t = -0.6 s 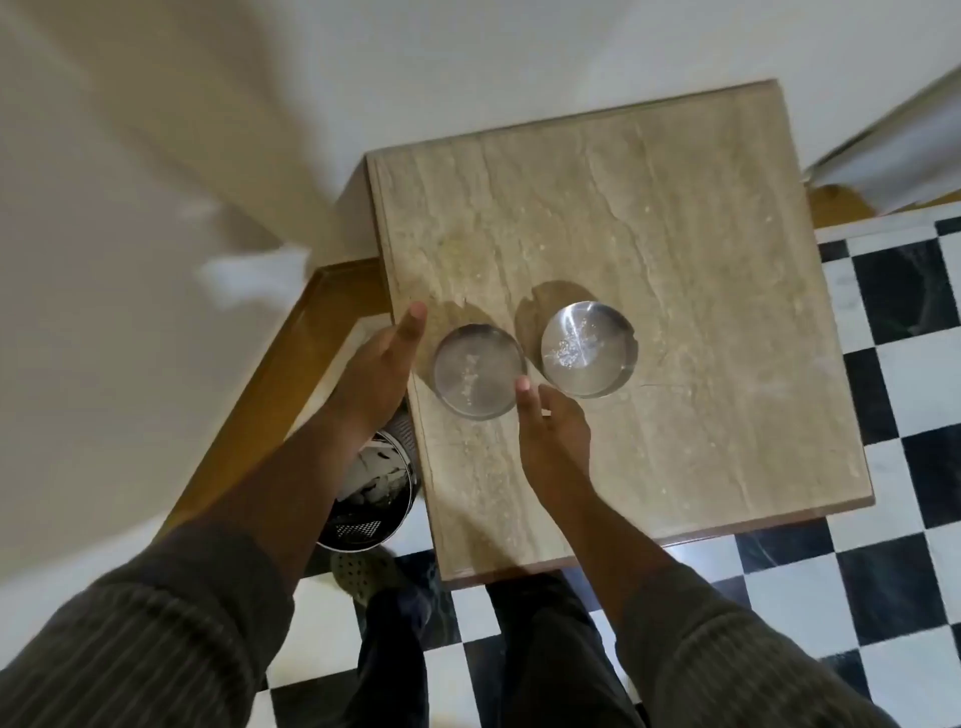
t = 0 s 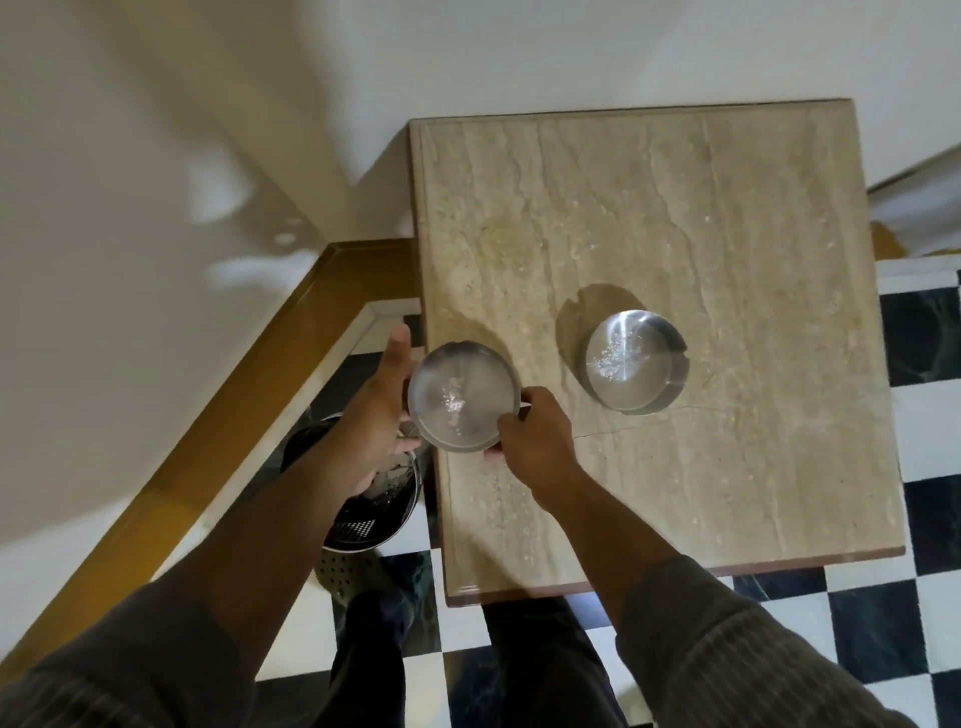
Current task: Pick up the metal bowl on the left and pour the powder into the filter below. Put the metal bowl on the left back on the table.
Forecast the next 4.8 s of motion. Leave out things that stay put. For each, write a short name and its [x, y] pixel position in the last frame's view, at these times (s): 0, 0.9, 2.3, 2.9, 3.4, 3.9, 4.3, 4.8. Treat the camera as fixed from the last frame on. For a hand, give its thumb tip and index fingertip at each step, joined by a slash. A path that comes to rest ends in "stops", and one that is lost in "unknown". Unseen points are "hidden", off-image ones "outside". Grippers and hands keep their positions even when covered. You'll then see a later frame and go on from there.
round steel bowl with notched rim: [463, 396] [307, 489] [340, 487] [321, 474] [333, 461] [466, 387] [504, 375] [507, 375]
left hand: [400, 324]/[444, 360] [298, 500]/[319, 452] [344, 538]/[313, 441] [270, 456]/[297, 456] [263, 452]/[288, 447] [422, 359]/[441, 367] [468, 338]/[475, 349] [575, 260]/[549, 311]
right hand: [510, 423]/[511, 399] [346, 510]/[319, 469] [366, 532]/[321, 491] [353, 483]/[354, 473] [374, 474]/[376, 465] [512, 414]/[501, 420] [534, 409]/[524, 413] [617, 420]/[600, 433]

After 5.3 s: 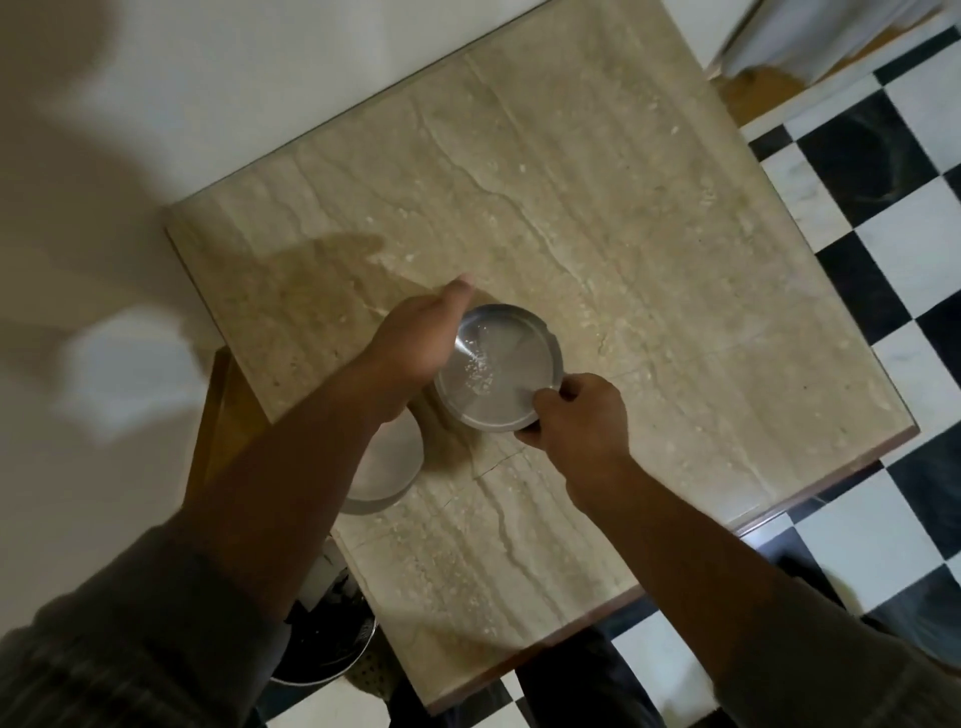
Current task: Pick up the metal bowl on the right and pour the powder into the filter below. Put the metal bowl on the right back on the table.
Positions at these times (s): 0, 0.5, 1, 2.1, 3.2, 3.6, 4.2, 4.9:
round steel bowl with notched rim: [499, 368] [342, 466] [246, 617] [271, 600] [282, 610] [287, 605] [296, 583] [251, 465]
left hand: [466, 273]/[474, 324] [188, 419]/[258, 447] [92, 642]/[148, 642] [274, 685]/[218, 581] [285, 693]/[214, 608] [277, 687]/[209, 600] [184, 643]/[216, 617] [26, 563]/[110, 521]
right hand: [541, 398]/[538, 384] [386, 491]/[383, 474] [261, 652]/[263, 615] [281, 692]/[243, 633] outside/[221, 665] [302, 642]/[256, 610] [311, 612]/[319, 581] [299, 484]/[289, 489]

